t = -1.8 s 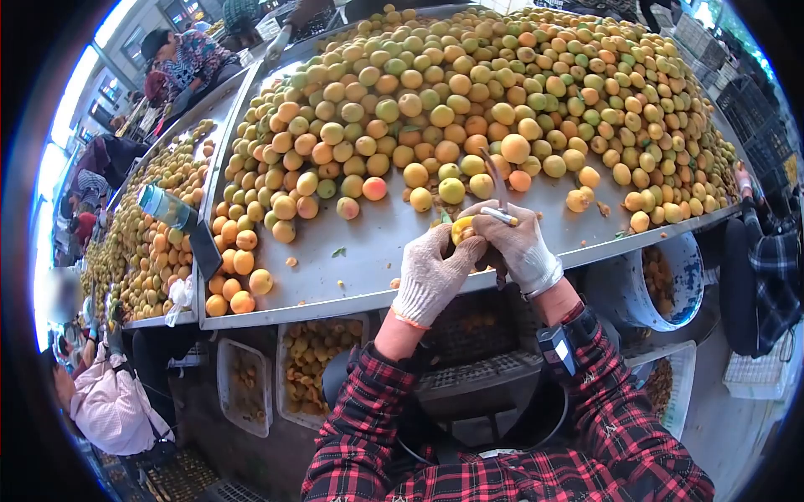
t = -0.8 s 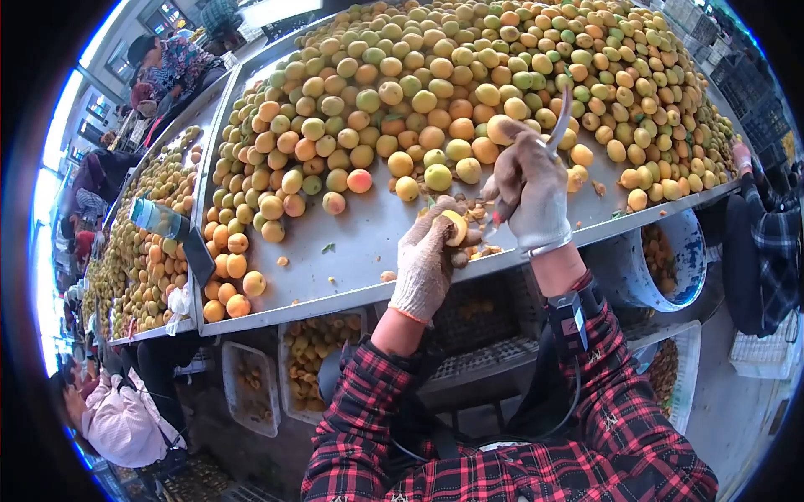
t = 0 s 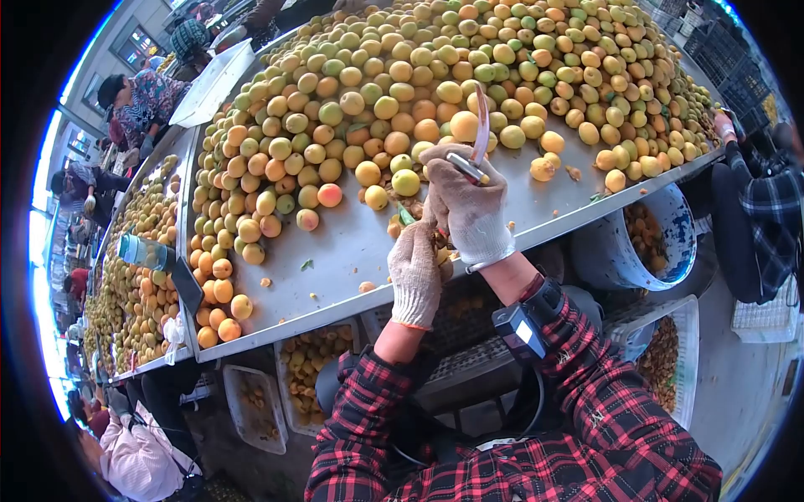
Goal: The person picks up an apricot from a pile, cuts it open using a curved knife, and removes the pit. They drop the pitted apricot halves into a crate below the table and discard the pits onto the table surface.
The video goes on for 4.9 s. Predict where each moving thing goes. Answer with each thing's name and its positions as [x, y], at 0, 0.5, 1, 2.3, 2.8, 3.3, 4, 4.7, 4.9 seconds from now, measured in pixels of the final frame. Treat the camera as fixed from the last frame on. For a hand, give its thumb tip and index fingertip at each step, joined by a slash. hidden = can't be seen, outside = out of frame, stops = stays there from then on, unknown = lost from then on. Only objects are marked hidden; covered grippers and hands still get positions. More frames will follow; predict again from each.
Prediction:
curved knife: [480, 148] [502, 138] [462, 146] [374, 246] [446, 221] [436, 214] [421, 202] [414, 203] [412, 205]
yellow apricot: [438, 238] [436, 254] [441, 251] hidden [386, 252] hidden hidden hidden hidden
large yellow-orange apricot: [465, 125] [465, 125] [465, 125] [465, 125] [465, 125] [456, 129] [373, 222] [393, 238] [391, 240]
left hand: [422, 229]/[436, 230] [418, 223]/[435, 225] [423, 224]/[434, 230] [385, 225]/[392, 204] [374, 236]/[393, 227] [400, 236]/[412, 226] [397, 241]/[378, 200] [410, 244]/[397, 221] [399, 239]/[398, 221]
right hand: [431, 165]/[427, 157] [472, 137]/[444, 148] [418, 172]/[413, 174] [402, 243]/[398, 231] [442, 241]/[440, 223] [458, 133]/[464, 118] [417, 224]/[403, 223] [415, 218]/[397, 216] [411, 220]/[396, 221]

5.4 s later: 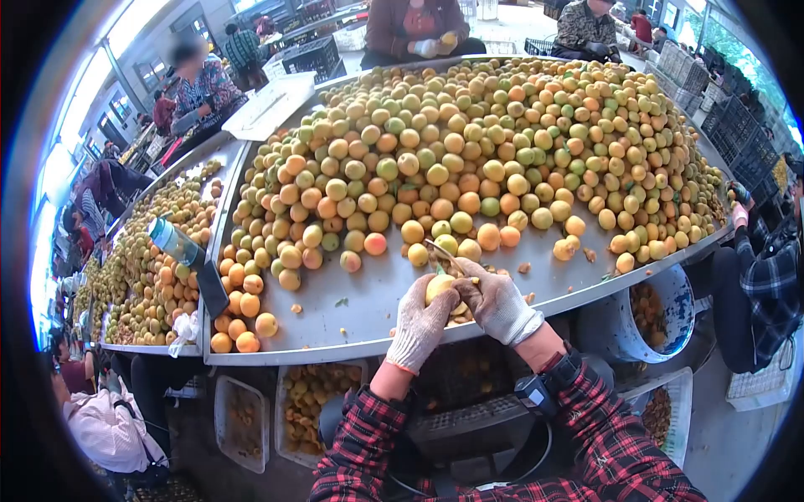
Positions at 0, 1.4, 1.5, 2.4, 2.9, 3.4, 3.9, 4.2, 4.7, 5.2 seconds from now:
curved knife: [455, 265] [446, 288] [447, 287] [453, 287] [437, 298] [440, 305] [463, 258] [467, 258] [463, 281] [531, 230]
large yellow-orange apricot: [441, 290] [432, 278] [430, 277] [435, 278] [418, 287] [426, 284] [443, 294] [450, 294] [435, 300] [432, 305]
left hand: [450, 293]/[445, 284] [414, 274]/[437, 260] [426, 276]/[443, 263] [444, 292]/[447, 278] [436, 285]/[420, 266] [443, 287]/[431, 254] [466, 307]/[433, 248] [456, 293]/[432, 256] [397, 271]/[433, 265] [398, 273]/[439, 260]
right hand: [455, 284]/[456, 260] [444, 308]/[443, 290] [447, 306]/[446, 290] [443, 308]/[442, 287] [430, 315]/[433, 295] [438, 314]/[439, 338] [456, 283]/[445, 278] [451, 282]/[446, 287] [445, 305]/[444, 292] [511, 237]/[487, 245]

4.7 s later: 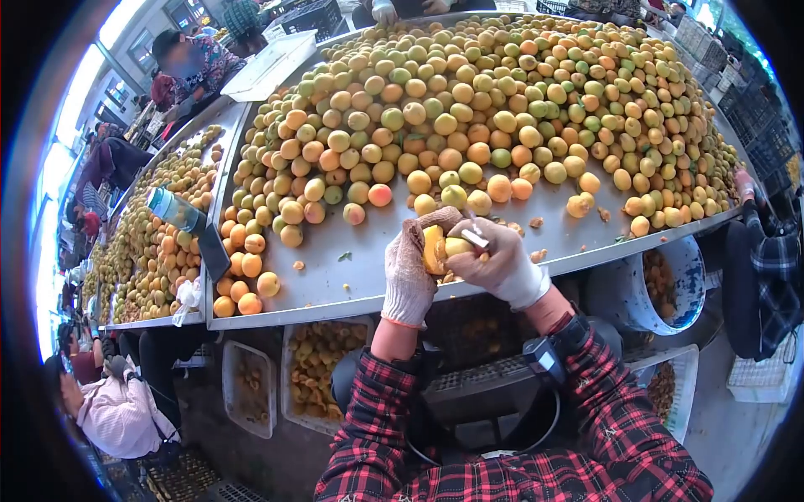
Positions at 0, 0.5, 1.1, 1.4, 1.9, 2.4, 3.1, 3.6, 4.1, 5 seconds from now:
curved knife: [472, 231] [547, 177] [566, 175] [548, 178] [527, 206] [556, 185] [462, 228] [469, 199] [469, 208] [453, 235]
large yellow-orange apricot: [441, 250] [438, 255] [487, 280] [485, 285] [483, 296] [485, 285] [438, 257] hidden hidden hidden
pale yellow apricot: [479, 202] [479, 202] [479, 202] [479, 202] [479, 202] [479, 202] [479, 202] [475, 192] [436, 226] [425, 223]
left hand: [400, 219]/[440, 214] [402, 222]/[446, 209] [476, 241]/[496, 238] [472, 247]/[484, 243] [478, 254]/[489, 251] [508, 279]/[498, 251] [416, 226]/[431, 218] [437, 235]/[447, 225] [439, 235]/[439, 209] [438, 239]/[415, 202]
right hand: [452, 257]/[452, 242] [525, 184]/[498, 191] [540, 168]/[521, 179] [519, 174]/[502, 192] [487, 228]/[480, 243] [522, 193]/[506, 198] [464, 244]/[465, 228] [472, 207]/[474, 198] [451, 241]/[442, 209] [443, 260]/[445, 246]

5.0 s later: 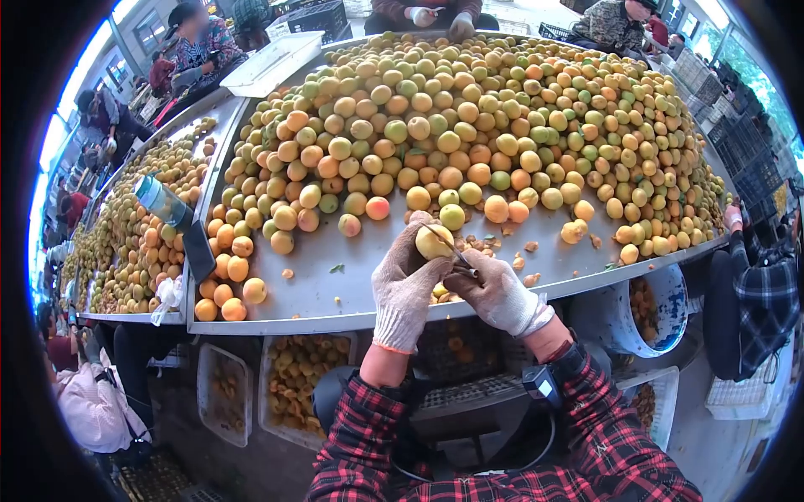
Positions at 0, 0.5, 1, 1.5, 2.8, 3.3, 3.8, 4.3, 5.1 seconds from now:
curved knife: [460, 256] [463, 266] [457, 271] [458, 270] [449, 265] [495, 234] [483, 231] [504, 228] [531, 224]
pale yellow apricot: [435, 242] [447, 252] [444, 258] [444, 257] [447, 256] [439, 252] [467, 262] [455, 257] [460, 269]
left hand: [447, 259]/[424, 220] [450, 261]/[451, 224] [456, 270]/[443, 227] [452, 266]/[442, 230] [455, 260]/[445, 224] [443, 262]/[437, 216] [479, 268]/[460, 231] [412, 240]/[444, 233] [429, 252]/[455, 246]
right hand: [449, 281]/[450, 266] [449, 281]/[448, 256] [442, 287]/[442, 259] [444, 284]/[446, 261] [435, 295]/[437, 296] [480, 250]/[471, 259] [473, 241]/[456, 255] [485, 240]/[475, 252] [518, 233]/[502, 243]

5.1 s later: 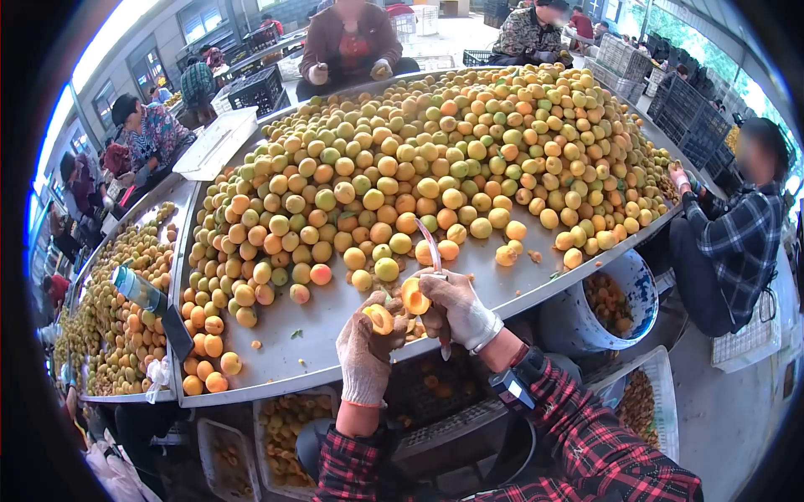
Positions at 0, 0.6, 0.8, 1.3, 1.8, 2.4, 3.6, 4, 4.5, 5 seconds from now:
curved knife: [437, 265] [434, 268] [439, 265] [424, 299] [480, 235] [461, 249] [384, 317] [383, 315] [425, 275] [494, 247]
pale yellow apricot: [379, 319] [377, 331] [377, 330] [375, 331] [418, 336] [425, 347] hidden hidden [408, 347] hidden
left hand: [352, 309]/[380, 297] [352, 317]/[380, 307] [351, 317]/[382, 304] [347, 315]/[379, 301] [402, 318]/[421, 313] [407, 318]/[420, 327] [377, 321]/[390, 312] [379, 315]/[395, 313] [392, 334]/[404, 317] [405, 335]/[413, 324]
right hand: [425, 276]/[415, 287] [419, 280]/[415, 295] [429, 272]/[412, 292] [412, 316]/[401, 327] [464, 229]/[437, 236] [435, 246]/[422, 259] [396, 334]/[391, 315] [397, 327]/[392, 316] [419, 298]/[415, 285] [497, 255]/[496, 254]

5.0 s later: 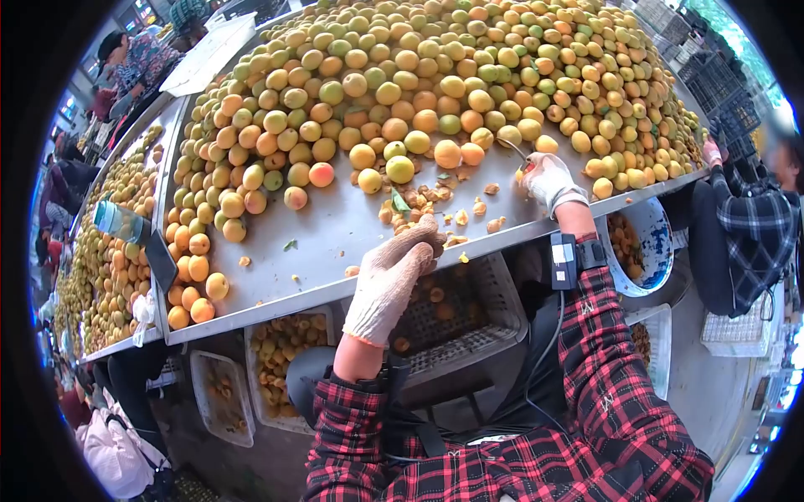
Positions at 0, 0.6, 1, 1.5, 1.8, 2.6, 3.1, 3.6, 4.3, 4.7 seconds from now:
curved knife: [524, 159] [424, 199] [408, 235] [399, 237] [403, 243] [402, 236] [403, 238] [384, 240] [451, 198] [515, 137]
orange apricot: [525, 177] [373, 221] [374, 236] [382, 233] [377, 234] [375, 229] [378, 230] [377, 239] [379, 246] [427, 255]
left hand: [427, 247]/[436, 234] [388, 235]/[368, 196] [386, 247]/[369, 201] [379, 229]/[392, 203] [392, 239]/[366, 196] [397, 241]/[385, 208] [400, 239]/[388, 204] [397, 246]/[384, 211] [397, 260]/[375, 199] [406, 227]/[424, 208]
right hand: [527, 168]/[525, 167] [416, 229]/[412, 210] [400, 264]/[401, 254] [394, 257]/[394, 240] [389, 261]/[391, 247] [391, 260]/[390, 242] [392, 259]/[391, 243] [380, 284]/[378, 277] [439, 228]/[431, 234] [491, 123]/[461, 137]

